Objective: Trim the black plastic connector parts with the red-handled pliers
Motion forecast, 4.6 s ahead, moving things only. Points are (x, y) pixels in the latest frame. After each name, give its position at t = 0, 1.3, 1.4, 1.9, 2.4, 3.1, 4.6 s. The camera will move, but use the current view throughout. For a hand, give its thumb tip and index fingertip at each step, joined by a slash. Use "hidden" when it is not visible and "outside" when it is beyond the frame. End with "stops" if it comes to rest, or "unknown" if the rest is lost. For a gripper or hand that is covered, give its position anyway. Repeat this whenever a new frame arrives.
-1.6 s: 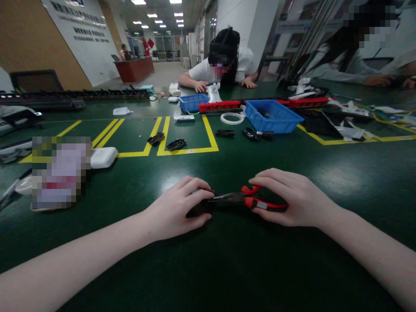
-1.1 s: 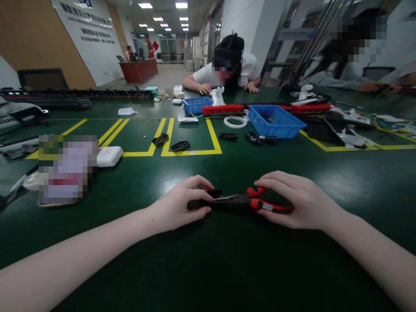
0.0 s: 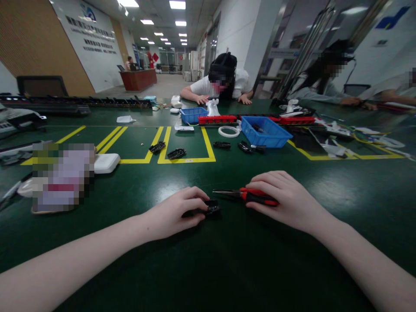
red-handled pliers: (246, 195) (242, 184) (242, 186) (252, 182) (252, 191) (250, 195) (250, 191)
black plastic connector part: (205, 208) (202, 206) (202, 205) (203, 205) (205, 200) stops
left hand: (201, 217)/(208, 214) (202, 213)/(208, 209) (203, 214)/(208, 210) (200, 211)/(207, 208) (199, 206)/(209, 204) (198, 204)/(207, 202) (197, 205)/(206, 201)
right hand: (250, 201)/(246, 189) (257, 181)/(257, 165) (257, 182)/(259, 167) (274, 176)/(266, 168) (277, 183)/(268, 174) (275, 182)/(268, 174) (275, 177)/(268, 173)

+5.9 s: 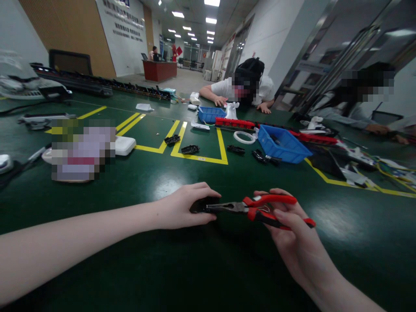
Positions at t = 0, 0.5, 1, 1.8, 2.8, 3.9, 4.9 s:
left hand: (214, 217)/(224, 199) (215, 222)/(218, 208) (214, 226)/(218, 207) stops
right hand: (273, 202)/(271, 190) (265, 201)/(265, 191) (262, 204)/(262, 191) (263, 202)/(264, 190) (262, 200)/(263, 189) (260, 200)/(261, 190) (263, 199)/(263, 189)

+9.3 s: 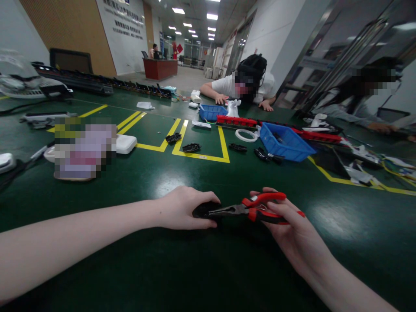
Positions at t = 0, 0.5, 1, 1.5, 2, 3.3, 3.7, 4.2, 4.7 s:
left hand: (214, 226)/(220, 207) (214, 226)/(220, 208) (214, 227)/(220, 208) (214, 227)/(220, 208) (214, 228)/(220, 209) (216, 217)/(222, 210) (215, 214)/(221, 209) (217, 216)/(221, 211) (213, 218)/(220, 206)

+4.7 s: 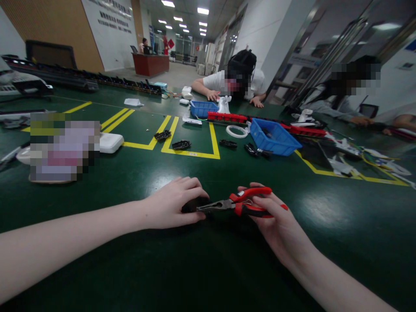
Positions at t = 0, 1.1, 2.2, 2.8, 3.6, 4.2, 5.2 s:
black plastic connector part: (196, 205) (196, 206) (194, 203) (197, 205) (197, 212) (197, 220) (196, 218)
left hand: (202, 214)/(209, 201) (202, 206)/(199, 207) (202, 214)/(202, 213) (203, 217)/(211, 196) (201, 221)/(206, 205) (201, 229)/(208, 213) (202, 230)/(206, 211)

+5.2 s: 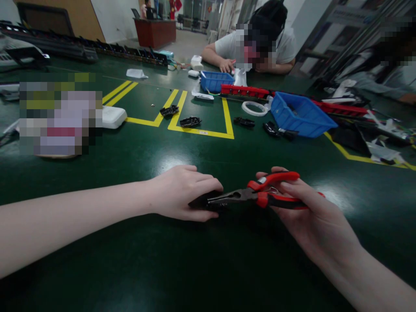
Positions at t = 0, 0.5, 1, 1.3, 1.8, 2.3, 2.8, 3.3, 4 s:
red-handled pliers: (259, 193) (259, 193) (284, 170) (260, 195) (262, 196) (255, 190) stops
black plastic connector part: (208, 202) (208, 203) (209, 202) (210, 201) (208, 193) (215, 180) (215, 174) (212, 184) (212, 205)
small metal pin: hidden hidden hidden hidden hidden hidden hidden (239, 172) (219, 211)
left hand: (214, 214)/(219, 195) (215, 215)/(218, 195) (213, 215)/(220, 195) (213, 212)/(222, 191) (222, 206)/(221, 202) (227, 177)/(218, 196) (218, 152)/(221, 183) (226, 193)/(228, 187) (222, 222)/(231, 201)
right hand: (277, 177)/(273, 167) (277, 178)/(274, 169) (304, 171)/(332, 146) (248, 215)/(232, 197) (246, 215)/(233, 189) (229, 202)/(223, 185) (219, 177)/(219, 179) (244, 171)/(236, 173) (231, 210)/(222, 213)

